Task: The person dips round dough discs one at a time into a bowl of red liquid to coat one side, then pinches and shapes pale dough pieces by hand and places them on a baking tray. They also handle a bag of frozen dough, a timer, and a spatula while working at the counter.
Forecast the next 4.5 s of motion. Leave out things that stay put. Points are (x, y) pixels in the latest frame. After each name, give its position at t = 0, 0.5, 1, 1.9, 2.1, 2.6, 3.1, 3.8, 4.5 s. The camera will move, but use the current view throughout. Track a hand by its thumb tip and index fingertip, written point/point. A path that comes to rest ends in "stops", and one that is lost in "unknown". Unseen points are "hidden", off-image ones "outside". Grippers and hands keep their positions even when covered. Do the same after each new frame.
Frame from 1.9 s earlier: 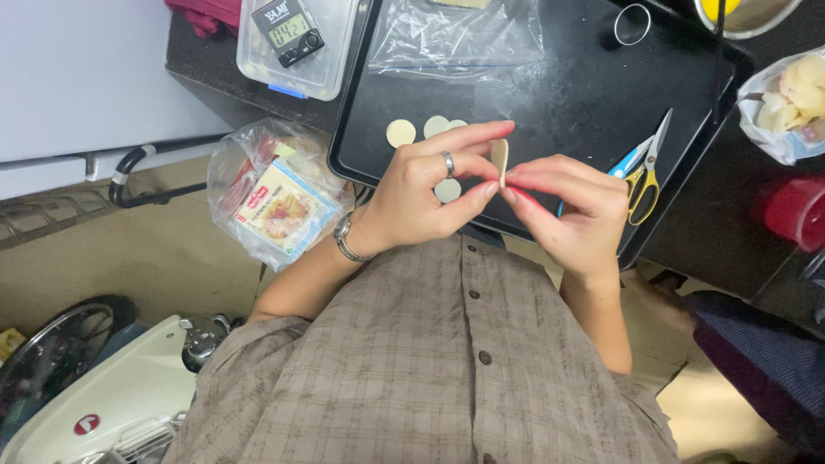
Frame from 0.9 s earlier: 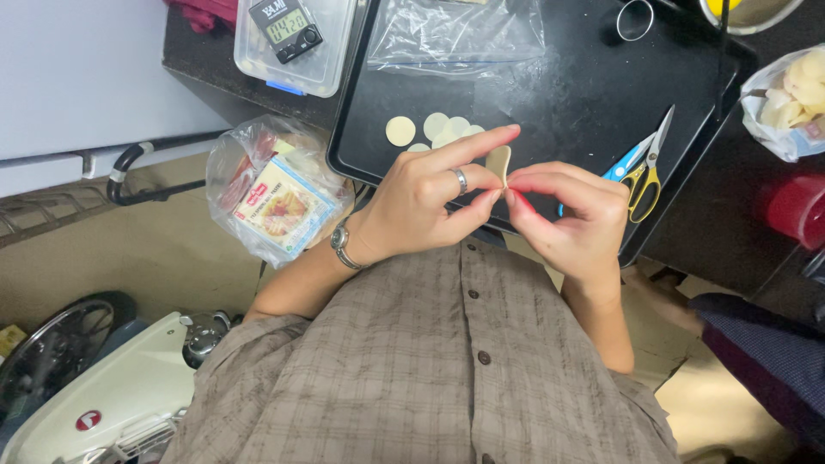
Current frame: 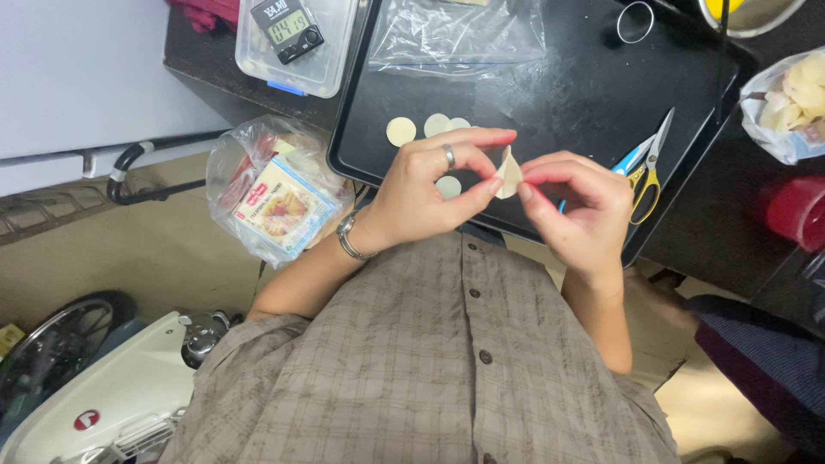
bunch of thin dough discs: (447, 128) (447, 128) (447, 128) (447, 128) (467, 128) (464, 134) (443, 145) (476, 149) (498, 23)
thin dough disc: (505, 174) (416, 124) (407, 128) hidden hidden hidden hidden hidden hidden
thin dough disc: (514, 170) (528, 157) (479, 140) hidden hidden hidden hidden hidden hidden
clear zip bag of dough scraps: (458, 30) (458, 30) (458, 30) (458, 30) (458, 30) (458, 30) (464, 10) (464, 0) outside
left hand: (491, 187)/(483, 178) (403, 122)/(407, 112) (411, 140)/(411, 135) (418, 167)/(421, 160) (432, 165)/(442, 143) (428, 149)/(441, 120) (437, 75)/(442, 61) (431, 54)/(429, 49) (442, 11)/outside
right hand: (527, 186)/(531, 178) (549, 153)/(542, 149) (478, 151)/(483, 131) (451, 197)/(446, 181) (451, 197)/(448, 184) (455, 165)/(467, 127) (437, 163)/(436, 146) (462, 170)/(462, 157) (459, 55)/(467, 33)

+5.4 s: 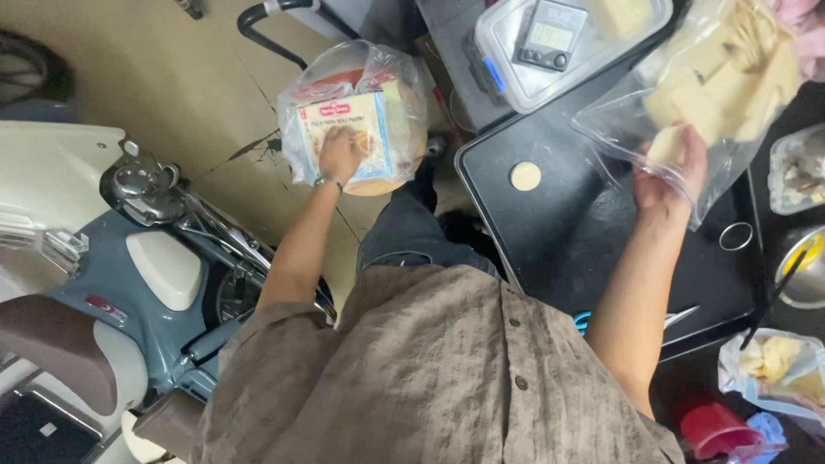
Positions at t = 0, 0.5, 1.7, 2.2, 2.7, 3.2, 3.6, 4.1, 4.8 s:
bunch of thin dough discs: (666, 151) (652, 162) (564, 214) (406, 178) (409, 129) (404, 141) (553, 215) (635, 366) (645, 395)
clear zip bag of dough scraps: (706, 93) (700, 87) (686, 113) stops
plastic bag with puff pastry pack: (351, 121) (356, 119) (347, 140) (345, 155) (352, 143) (352, 132) (343, 135) stops
red and cream frozen dough pouch: (348, 88) (376, 84) (357, 103) (363, 118) (352, 136) (296, 96) (460, 147) (704, 303) (708, 355)
left hand: (362, 137)/(361, 127) (350, 78)/(351, 62) (337, 109)/(339, 95) (343, 98)/(343, 104) (323, 141)/(323, 133) (224, 100)/(225, 82) (361, 81)/(366, 71) (641, 386)/(660, 348) (658, 363)/(692, 357)
right hand: (696, 124)/(681, 118) (684, 139)/(671, 138) (552, 196)/(552, 195) (386, 166)/(392, 137) (398, 103)/(404, 100) (386, 125)/(391, 104) (554, 193)/(533, 183) (646, 345)/(646, 342) (675, 379)/(679, 370)

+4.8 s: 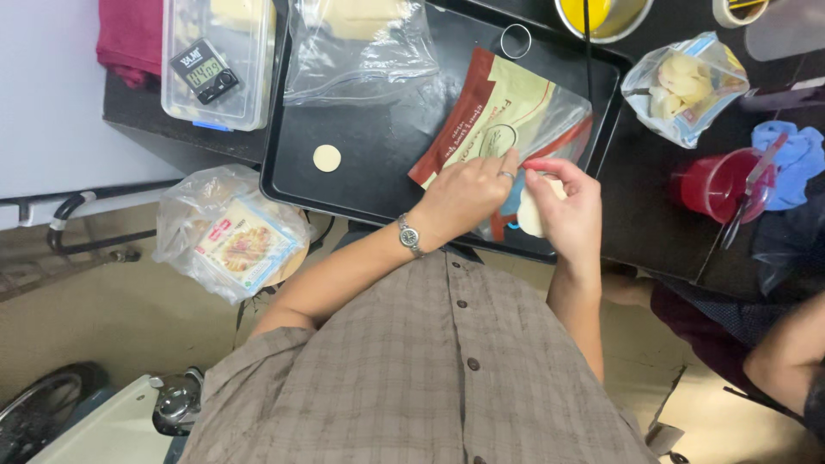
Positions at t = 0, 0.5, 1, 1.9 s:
thick round dough disc: (327, 159) (327, 159) (327, 159) (402, 148)
red and cream frozen dough pouch: (505, 135) (489, 139) (382, 26) (369, 39)
left hand: (498, 177)/(511, 148) (503, 185)/(505, 174) (373, 58)/(383, 32) (385, 162)/(375, 142)
right hand: (531, 174)/(535, 165) (499, 167)/(502, 156) (388, 104)/(385, 90) (400, 158)/(402, 144)

